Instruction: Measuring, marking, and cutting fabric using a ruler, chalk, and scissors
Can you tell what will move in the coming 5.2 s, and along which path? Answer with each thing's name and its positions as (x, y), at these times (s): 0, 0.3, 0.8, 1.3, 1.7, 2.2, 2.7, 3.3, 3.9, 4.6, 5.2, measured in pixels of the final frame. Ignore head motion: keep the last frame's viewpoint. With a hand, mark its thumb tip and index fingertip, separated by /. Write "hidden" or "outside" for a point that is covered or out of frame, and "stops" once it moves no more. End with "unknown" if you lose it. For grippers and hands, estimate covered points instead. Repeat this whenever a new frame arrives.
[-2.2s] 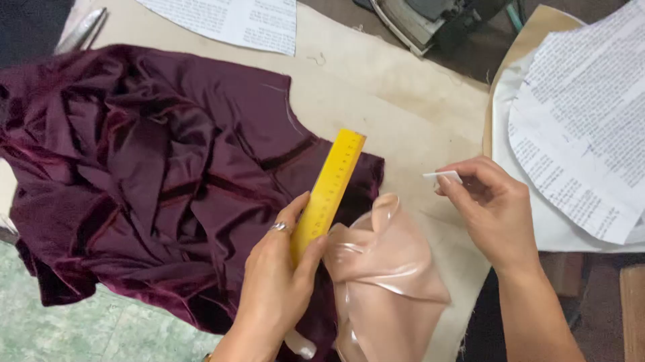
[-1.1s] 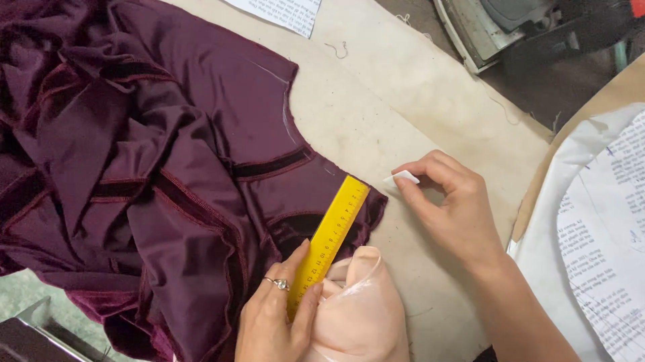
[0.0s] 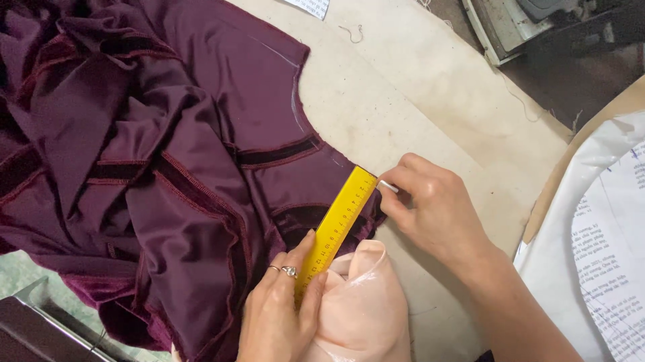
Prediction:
yellow ruler: (337, 227) (311, 229) (339, 241) (341, 240) (342, 239) (340, 238) outside (331, 162) outside (146, 69) (157, 66)
white tailor's chalk: (388, 186) (442, 171) (424, 187) (414, 192) (403, 197) (394, 201) (445, 154) (445, 154) (445, 154) (445, 163) (416, 191)
left hand: (320, 278)/(309, 232) (301, 279)/(286, 232) (326, 286)/(315, 241) (327, 286)/(316, 240) (328, 285)/(318, 240) (327, 285)/(316, 239) outside (160, 253)/(161, 222) (159, 267)/(209, 249) (260, 165)/(293, 145) (262, 165)/(299, 140)
right hand: (383, 185)/(379, 189) (440, 169)/(434, 173) (425, 186)/(419, 188) (414, 190)/(408, 191) (401, 197)/(398, 199) (396, 202)/(392, 205) (442, 220)/(455, 187) (420, 335)/(443, 299) (188, 302)/(221, 234) (431, 166)/(457, 157) (418, 195)/(416, 185)

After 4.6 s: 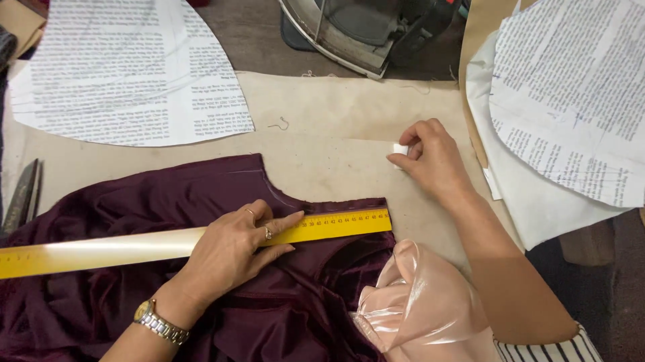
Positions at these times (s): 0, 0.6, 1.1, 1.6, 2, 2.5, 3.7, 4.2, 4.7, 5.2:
yellow ruler: (176, 243) (181, 239) (141, 186) (176, 272) (178, 274) (176, 289) (138, 251) (99, 189) (103, 135) (120, 123)
white tailor's chalk: (400, 152) (398, 188) (397, 179) stops
burgundy velvet garment with pink sleeve: (181, 277) (181, 277) (181, 277) (190, 295) (182, 294) (180, 272) (203, 292) (203, 286) stops
left hand: (289, 247)/(300, 217) (291, 246)/(302, 211) (244, 169)/(244, 131) (269, 306)/(287, 287) (272, 305)/(282, 288) (258, 281)/(281, 243) (255, 239)/(245, 210) (222, 167)/(202, 133) (213, 122)/(196, 83) (290, 283)/(288, 264)
right hand: (393, 160)/(404, 144) (402, 189)/(395, 184) (387, 224)/(392, 201) (383, 245)/(370, 239) (396, 240)/(384, 220) (381, 251)/(378, 219) (383, 210)/(379, 198) (431, 196)/(423, 192) (390, 233)/(382, 223) (409, 294)/(417, 299)

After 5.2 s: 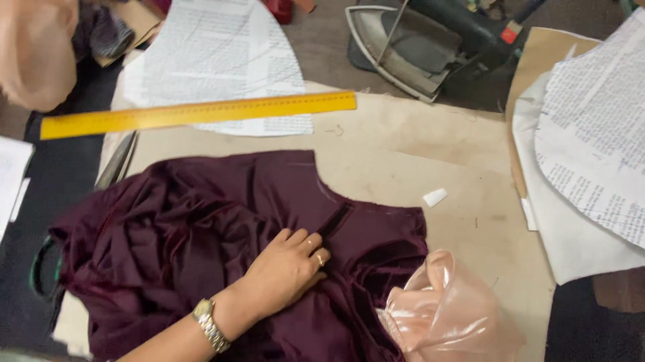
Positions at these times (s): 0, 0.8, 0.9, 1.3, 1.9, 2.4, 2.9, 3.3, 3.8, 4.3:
burgundy velvet garment with pink sleeve: (227, 266) (227, 266) (227, 266) (227, 266) (237, 270) (237, 270) (241, 275) (247, 250) stops
left hand: (324, 274)/(325, 256) (278, 169)/(267, 146) (273, 172)/(262, 155) (291, 208)/(296, 192) (289, 175)/(277, 146) (280, 175)/(272, 167) (311, 212)/(317, 197) (331, 235)/(346, 214) (331, 233)/(351, 210) (334, 231)/(348, 208)
right hand: (448, 292)/(453, 299) (441, 315)/(451, 316) (445, 285)/(454, 286) (418, 232)/(419, 234) (509, 278)/(502, 275) (420, 219)/(430, 213) (414, 221)/(420, 222) (433, 213)/(429, 216) (419, 216)/(424, 219) (381, 231)/(381, 216)

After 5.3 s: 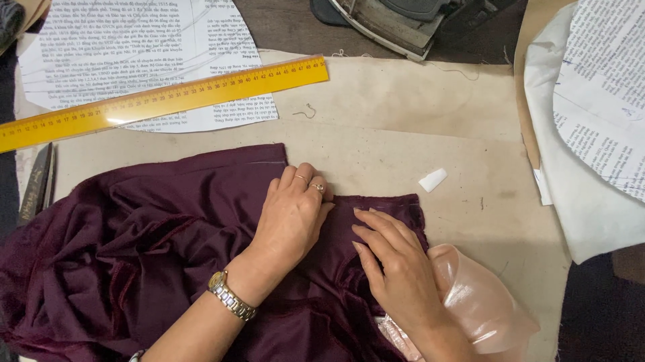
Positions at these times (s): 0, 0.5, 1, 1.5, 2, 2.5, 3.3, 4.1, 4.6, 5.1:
large green-handled scissors: (35, 193) (35, 193) (35, 193) (35, 193) (35, 193) (35, 193) (35, 193) (38, 197) (15, 224) outside
burgundy velvet garment with pink sleeve: (202, 280) (201, 279) (201, 279) (202, 279) (199, 280) (212, 278) (223, 289) stops
left hand: (331, 204)/(322, 196) (332, 203)/(323, 194) (323, 192)/(321, 190) (330, 196)/(323, 189) (332, 203)/(325, 189) (232, 160)/(221, 156) (182, 200)/(193, 184) (63, 210)/(21, 201) unknown
right hand: (357, 245)/(351, 227) (357, 244)/(352, 228) (353, 247)/(347, 228) (341, 250)/(338, 228) (329, 254)/(328, 224) (331, 253)/(326, 225) (328, 254)/(323, 230) (334, 245)/(331, 225) (334, 246)/(332, 226) (351, 248)/(342, 233)

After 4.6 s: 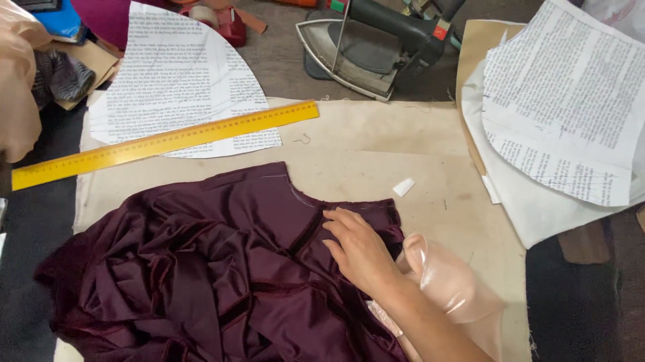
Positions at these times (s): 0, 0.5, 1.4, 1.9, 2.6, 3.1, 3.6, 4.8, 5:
large green-handled scissors: (74, 230) (60, 252) (511, 201) (503, 198) (490, 194) (488, 196) stops
right hand: (326, 242)/(324, 227) (337, 233)/(330, 225) (513, 220)/(531, 215) (517, 213)/(535, 213) (500, 204)/(502, 207) (500, 211)/(497, 207) (489, 209)/(493, 203) (479, 209)/(473, 217) (487, 209)/(492, 209)

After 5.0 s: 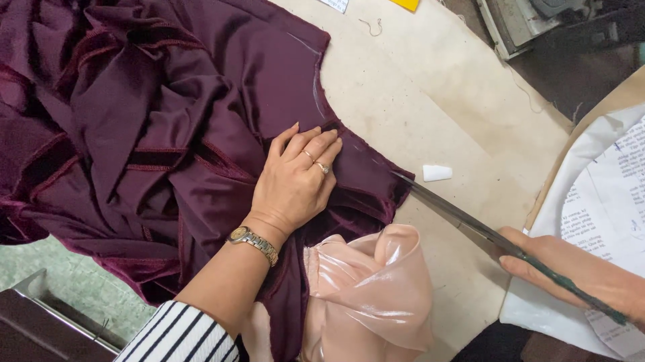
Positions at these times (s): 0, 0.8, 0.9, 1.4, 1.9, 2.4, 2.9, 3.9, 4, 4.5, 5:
large green-handled scissors: (509, 246) (511, 246) (511, 246) (510, 245) (508, 247) (491, 237) (486, 238) (461, 229) (460, 228) (462, 232) (442, 218)
left hand: (330, 166)/(342, 142) (330, 167)/(342, 142) (330, 167)/(342, 142) (330, 165)/(343, 141) (332, 163)/(343, 140) (335, 164)/(344, 140) (334, 163)/(344, 140) (334, 164)/(343, 139) (335, 165)/(343, 139) (333, 165)/(341, 138) (332, 162)/(329, 147)
right hand: (498, 259)/(502, 262) (501, 259)/(510, 267) (500, 259)/(507, 270) (496, 254)/(512, 272) (495, 257)/(509, 273) (480, 248)/(491, 262) (475, 247)/(494, 263) (451, 237)/(471, 254) (451, 237)/(470, 254) (448, 241)/(455, 259) (431, 226)/(450, 245)

